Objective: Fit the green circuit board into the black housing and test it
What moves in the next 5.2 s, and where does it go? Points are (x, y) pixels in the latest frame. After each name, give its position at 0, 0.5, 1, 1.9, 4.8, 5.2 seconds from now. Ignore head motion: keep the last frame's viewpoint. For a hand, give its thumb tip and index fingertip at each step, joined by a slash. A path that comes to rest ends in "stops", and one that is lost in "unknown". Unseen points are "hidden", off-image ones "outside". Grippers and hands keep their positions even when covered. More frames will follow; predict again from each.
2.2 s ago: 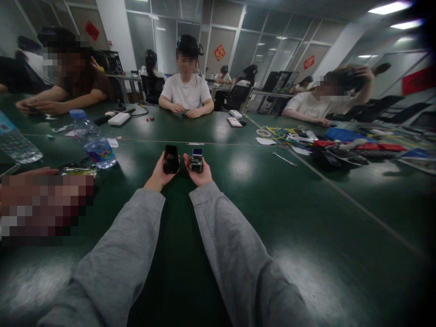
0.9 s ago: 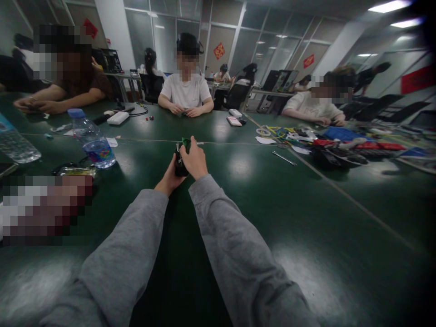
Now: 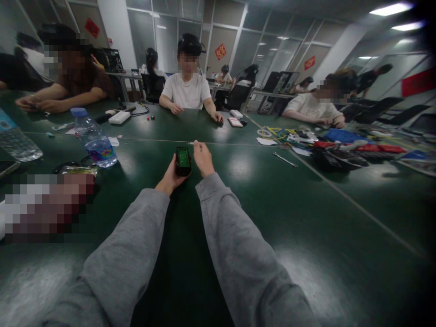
black plastic housing: (183, 163) (184, 162) (187, 154) (192, 150) (182, 161) (177, 155)
green circuit board with small display: (183, 158) (189, 162) (191, 162) (195, 163) (184, 158) (185, 157)
left hand: (177, 153)/(186, 154) (192, 160)/(188, 155) (190, 164)/(183, 147) (193, 152)/(190, 139) (178, 153)/(185, 155) (185, 159)/(176, 150)
right hand: (194, 141)/(195, 143) (202, 157)/(196, 156) (198, 157)/(191, 156) (198, 159)/(193, 156) (198, 149)/(194, 148) (191, 154)/(185, 151)

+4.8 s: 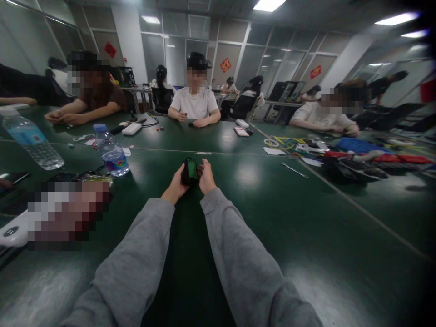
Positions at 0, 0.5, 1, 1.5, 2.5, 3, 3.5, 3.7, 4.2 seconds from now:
black plastic housing: (190, 172) (186, 166) (198, 163) (182, 164) (182, 170) (185, 172) (186, 173) (187, 172) (186, 162)
green circuit board with small display: (192, 169) (193, 167) (196, 169) (199, 171) (200, 163) (192, 166) (188, 169) (189, 169) hidden
left hand: (186, 164)/(193, 166) (193, 170)/(184, 161) (200, 168)/(196, 156) (178, 158)/(184, 162) (174, 159)/(184, 164) (179, 161)/(192, 164) (182, 161)/(192, 166) (192, 168)/(190, 166) (193, 171)/(185, 156)
right hand: (205, 160)/(202, 160) (198, 165)/(193, 162) (203, 167)/(195, 163) (205, 168)/(196, 162) (205, 156)/(202, 159) (190, 159)/(198, 161) (198, 160)/(197, 163) (206, 167)/(200, 167) (203, 167)/(195, 163)

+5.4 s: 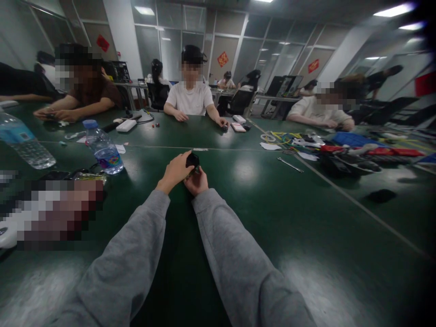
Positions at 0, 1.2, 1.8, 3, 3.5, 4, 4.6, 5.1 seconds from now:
black plastic housing: (193, 160) (166, 164) (170, 165) (176, 166) (179, 163) (182, 162) (192, 164) (193, 166)
green circuit board with small display: (196, 171) (205, 165) (200, 165) (197, 168) (196, 169) (195, 169) (199, 172) (190, 168)
left hand: (194, 167)/(192, 152) (163, 157)/(171, 157) (168, 157)/(175, 157) (174, 157)/(180, 159) (179, 153)/(182, 156) (185, 153)/(180, 153) (191, 157)/(185, 151) (195, 163)/(189, 152)
right hand: (197, 166)/(191, 164) (214, 162)/(206, 160) (207, 162)/(200, 160) (203, 162)/(197, 163) (203, 163)/(196, 162) (203, 163)/(194, 161) (200, 163)/(192, 161) (201, 161)/(190, 161)

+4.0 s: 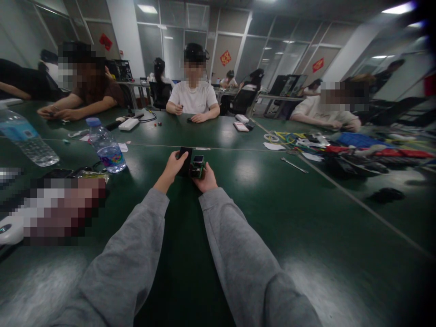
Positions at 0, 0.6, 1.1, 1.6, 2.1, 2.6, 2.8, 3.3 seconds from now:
black plastic housing: (185, 161) (194, 164) (196, 165) (191, 166) (175, 167) (181, 165) (182, 166) (187, 166)
green circuit board with small display: (198, 168) (201, 171) (193, 168) (185, 164) (177, 161) (184, 164) (185, 165) hidden
left hand: (188, 152)/(183, 152) (194, 156)/(188, 150) (198, 162)/(192, 151) (193, 162)/(186, 154) (174, 155)/(181, 157) (185, 165)/(182, 158) (186, 165)/(181, 158) (183, 155)/(184, 155)
right hand: (205, 162)/(197, 160) (203, 162)/(195, 160) (203, 161)/(193, 160) (205, 158)/(190, 158) (198, 155)/(183, 154) (202, 160)/(192, 160) (201, 161)/(192, 159) (197, 161)/(191, 159)

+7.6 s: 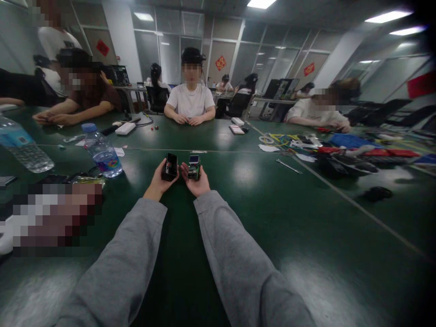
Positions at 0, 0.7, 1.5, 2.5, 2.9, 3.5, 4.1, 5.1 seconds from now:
black plastic housing: (170, 167) (175, 169) (177, 169) hidden hidden (177, 169) (190, 168) (171, 168)
green circuit board with small display: (193, 168) (191, 169) (188, 165) hidden hidden (180, 167) hidden (196, 169)
right hand: (200, 166)/(189, 161) (196, 164)/(188, 162) (192, 159)/(189, 160) (196, 165)/(190, 163) (195, 165)/(189, 161) (194, 165)/(188, 163) (196, 164)/(189, 164) (203, 166)/(191, 162)

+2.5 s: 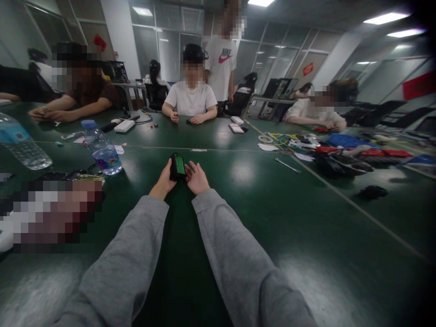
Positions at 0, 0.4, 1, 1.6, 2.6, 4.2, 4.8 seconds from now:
black plastic housing: hidden hidden (177, 167) (190, 166) (171, 166) (179, 167) (178, 168)
green circuit board with small display: hidden hidden (181, 165) hidden (196, 168) (196, 160) (187, 161)
right hand: (197, 163)/(191, 161) (196, 163)/(190, 159) (194, 163)/(189, 161) (197, 162)/(189, 162) (203, 164)/(192, 160) (200, 156)/(195, 154) (187, 158)/(196, 154)

